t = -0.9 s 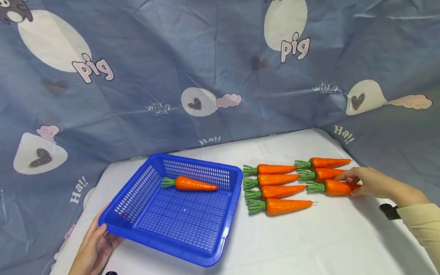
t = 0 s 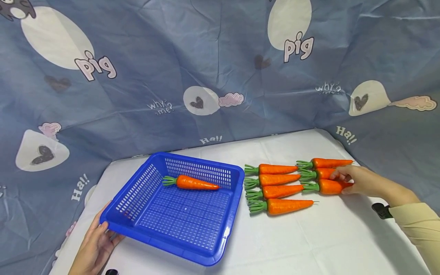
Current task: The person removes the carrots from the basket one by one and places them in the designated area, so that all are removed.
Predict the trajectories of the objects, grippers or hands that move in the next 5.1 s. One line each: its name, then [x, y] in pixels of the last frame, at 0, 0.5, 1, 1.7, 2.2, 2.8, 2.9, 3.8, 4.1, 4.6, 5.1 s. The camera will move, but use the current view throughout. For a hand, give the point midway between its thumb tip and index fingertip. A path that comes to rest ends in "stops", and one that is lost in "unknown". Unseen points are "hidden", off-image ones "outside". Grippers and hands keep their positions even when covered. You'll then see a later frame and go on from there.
orange carrot with green top: [191, 183] [191, 183] [191, 183] [191, 183] [191, 183] [191, 183] [191, 183] [191, 183] [187, 187] [183, 190] [182, 194]
right hand: [332, 188] [329, 187] [319, 177] [288, 162] [251, 154] [211, 161] [205, 164] [181, 188] [180, 189] [177, 189] [176, 194]

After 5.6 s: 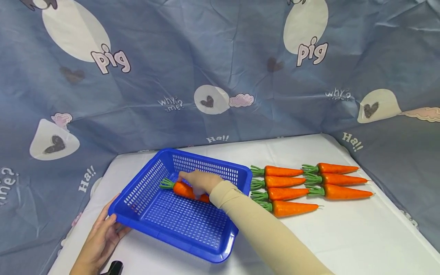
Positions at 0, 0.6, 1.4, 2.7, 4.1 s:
orange carrot with green top: [188, 191] [186, 191] [186, 191] [185, 198] [205, 183]
right hand: [183, 191] [182, 191] [183, 191] [180, 198] [197, 183]

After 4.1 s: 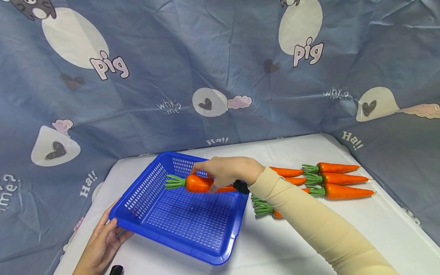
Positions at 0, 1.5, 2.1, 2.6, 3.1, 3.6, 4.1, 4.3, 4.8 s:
orange carrot with green top: [203, 185] [269, 178] [316, 176] [336, 187] [349, 197] [358, 207] [364, 208] [363, 208] [359, 208]
right hand: [196, 185] [261, 179] [306, 178] [328, 187] [346, 198] [358, 207] [364, 209] [363, 209] [359, 210]

